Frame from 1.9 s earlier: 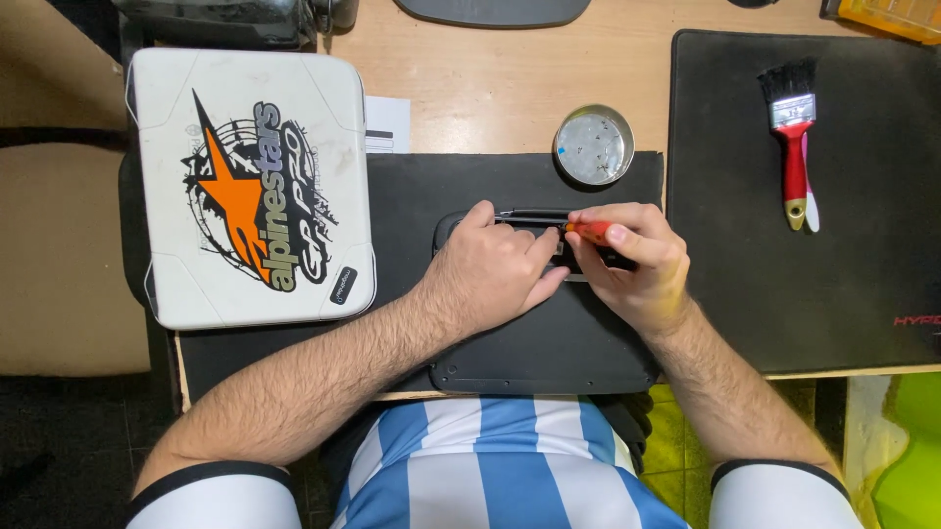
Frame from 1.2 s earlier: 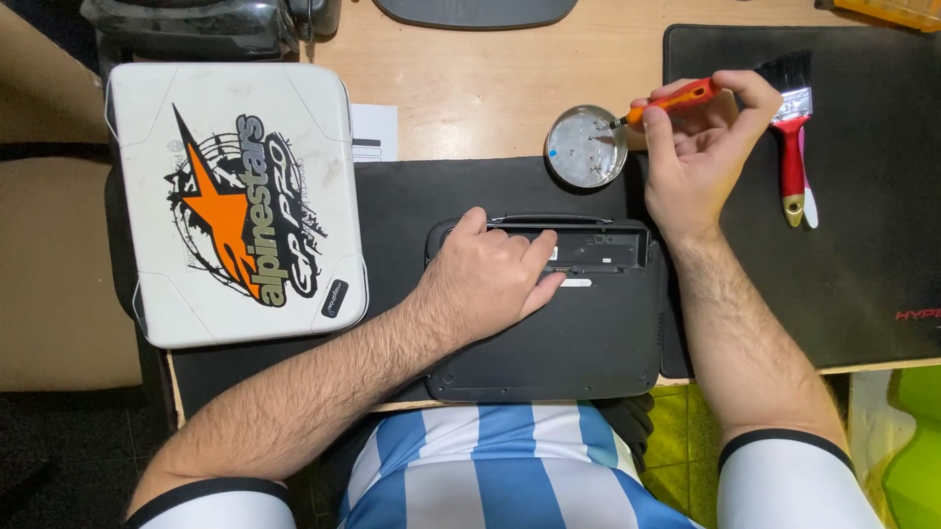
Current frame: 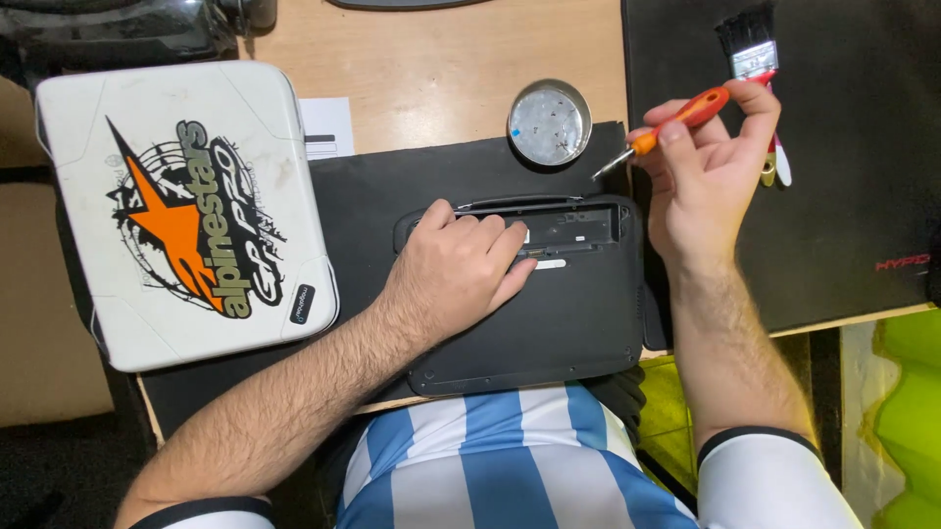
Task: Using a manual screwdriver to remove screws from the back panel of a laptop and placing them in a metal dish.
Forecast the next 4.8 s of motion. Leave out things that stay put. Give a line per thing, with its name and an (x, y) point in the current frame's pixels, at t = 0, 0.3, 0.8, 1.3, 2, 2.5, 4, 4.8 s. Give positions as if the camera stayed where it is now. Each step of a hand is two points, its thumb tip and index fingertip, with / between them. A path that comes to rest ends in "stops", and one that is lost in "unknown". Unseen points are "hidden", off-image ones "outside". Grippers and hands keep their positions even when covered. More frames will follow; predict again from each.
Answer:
red and orange screwdriver: (662, 132) (629, 198) (603, 197) (603, 200) (605, 201) (605, 201) (578, 219) (581, 219)
left hand: (530, 255)/(509, 239) (538, 261)/(502, 267) (536, 271)/(523, 247) (542, 277)/(535, 242) (541, 276)/(534, 242) (543, 277)/(533, 242) (551, 283)/(549, 236) (550, 283)/(548, 236)
right hand: (667, 120)/(725, 92) (633, 196)/(688, 168) (603, 199)/(664, 163) (603, 201)/(665, 165) (607, 201)/(664, 167) (606, 201)/(660, 167) (562, 222)/(587, 197) (567, 220)/(601, 204)

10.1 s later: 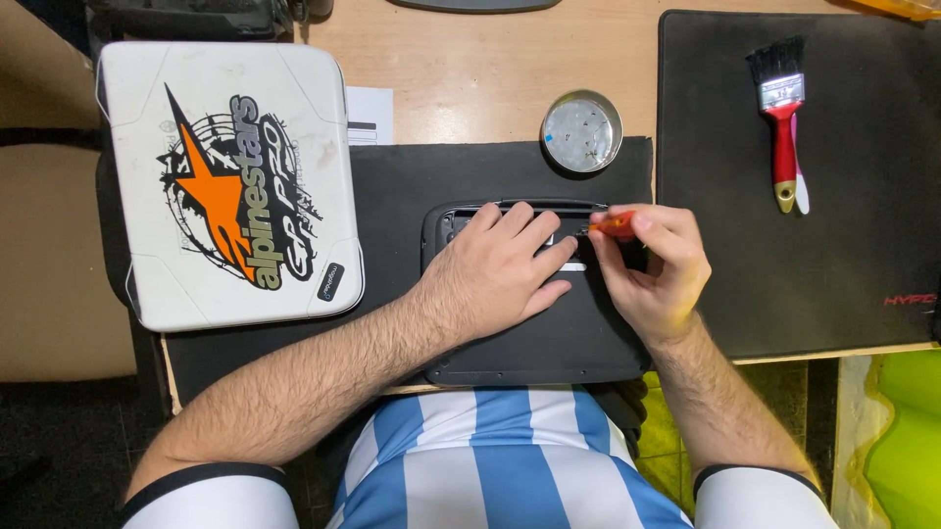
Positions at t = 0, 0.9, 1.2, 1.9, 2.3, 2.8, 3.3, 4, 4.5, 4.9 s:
red and orange screwdriver: (609, 226) (611, 225) (613, 223) (615, 228) (614, 227) (613, 226) (612, 230) (681, 139) (647, 93) (645, 95)
left hand: (571, 284)/(569, 241) (570, 285)/(566, 242) (570, 285)/(567, 242) (570, 285)/(568, 241) (572, 284)/(568, 241) (570, 284)/(567, 241) (570, 285)/(566, 242) (570, 287)/(578, 234) (563, 284)/(555, 247) (487, 211)/(476, 206)
right hand: (594, 227)/(632, 216) (600, 228)/(642, 212) (602, 228)/(646, 208) (598, 226)/(647, 215) (600, 225)/(645, 219) (600, 229)/(646, 215) (595, 231)/(639, 214) (670, 140)/(743, 100) (641, 96)/(700, 62) (636, 99)/(695, 64)

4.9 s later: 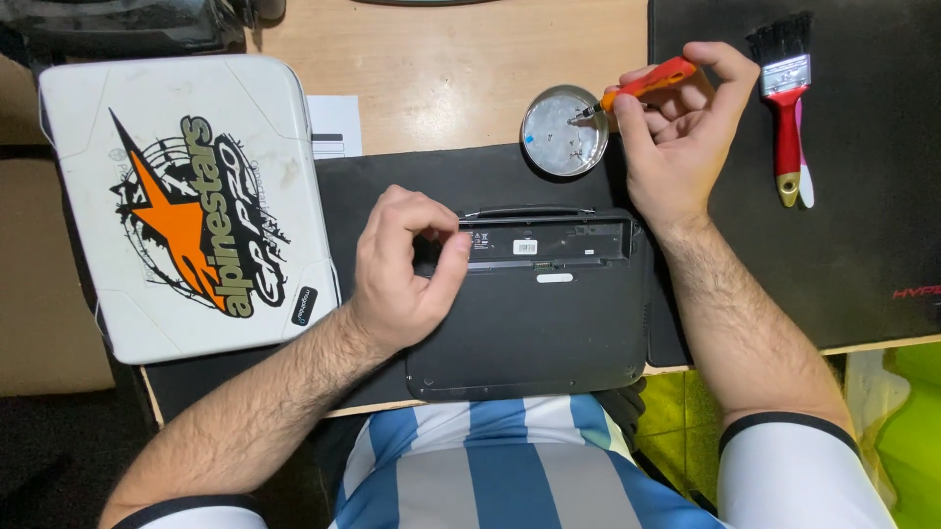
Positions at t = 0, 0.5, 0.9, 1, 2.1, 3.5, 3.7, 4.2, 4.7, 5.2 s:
red and orange screwdriver: (632, 91) (649, 112) (494, 202) (487, 201) (473, 210) (415, 247) (418, 252) (421, 245) (431, 245) (422, 243)
left hand: (460, 232)/(447, 228) (392, 223)/(400, 219) (455, 291)/(436, 288) (464, 306)/(455, 268) (484, 303)/(440, 255) (476, 308)/(445, 262) stops
right hand: (624, 94)/(687, 57) (643, 109)/(717, 75) (498, 209)/(518, 154) (491, 209)/(509, 159) (478, 217)/(491, 178) (426, 247)/(399, 237) (432, 249)/(405, 243) (422, 247)/(400, 235) (433, 246)/(426, 237) (428, 246)/(404, 229)

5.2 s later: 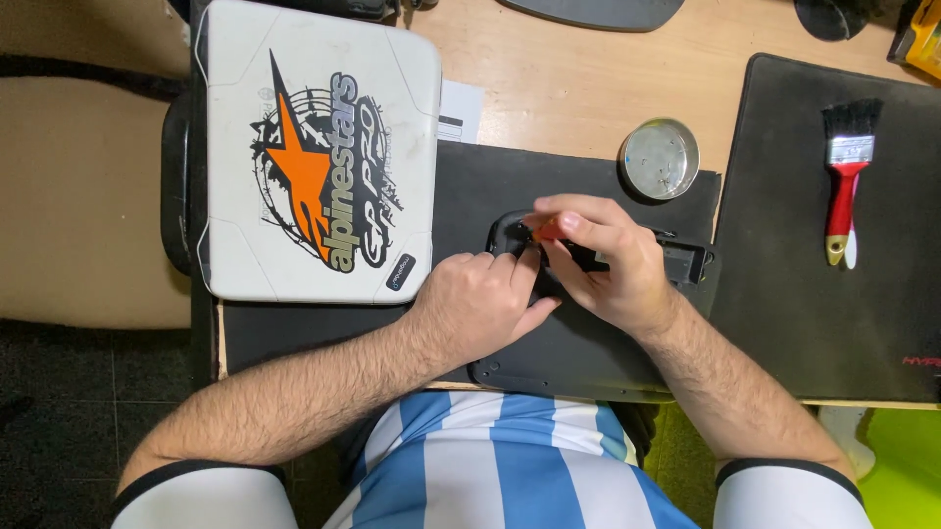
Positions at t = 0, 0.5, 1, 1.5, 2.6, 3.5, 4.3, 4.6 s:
red and orange screwdriver: (547, 231) (550, 232) (548, 235) (550, 233) (552, 234) (550, 241) (700, 154) (714, 154)
left hand: (548, 303)/(528, 259) (546, 307)/(529, 258) (547, 305)/(526, 261) (548, 305)/(528, 258) (545, 304)/(528, 258) (552, 303)/(528, 264) (569, 387)/(595, 295) (536, 408)/(600, 293)
right hand: (539, 236)/(550, 213) (543, 236)/(567, 217) (537, 239)/(551, 222) (541, 236)/(562, 222) (543, 235)/(564, 219) (538, 242)/(563, 231) (632, 206)/(697, 116) (649, 199)/(709, 158)

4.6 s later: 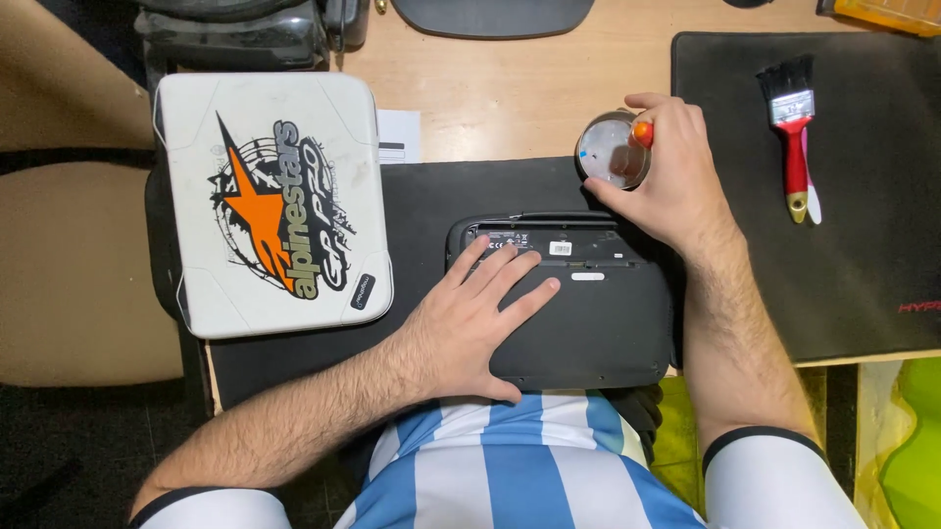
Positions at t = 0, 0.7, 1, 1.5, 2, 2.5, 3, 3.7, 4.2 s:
red and orange screwdriver: (643, 134) (764, 185) (701, 262) (699, 277) (709, 264) (791, 223) (763, 163) (768, 162) (678, 258)
round metal dish: (615, 151) (712, 166) stops
black laptop: (557, 303) (557, 303) (548, 285) (545, 286) (542, 256) (542, 243) (544, 217) (551, 202) (552, 201)
left hand: (516, 402)/(553, 282) (514, 377)/(524, 263) (510, 314)/(469, 234) (486, 303)/(452, 225) (499, 274)/(464, 204) (552, 340)/(557, 255) (562, 308)/(554, 221) (571, 314)/(559, 206) (589, 289)/(564, 292)
right hand: (592, 186)/(638, 138) (712, 185)/(754, 184) (672, 252)/(673, 251) (641, 286)/(688, 285) (658, 267)/(694, 266) (736, 217)/(777, 213) (761, 158)/(816, 133) (770, 157)/(823, 141) (668, 263)/(724, 219)

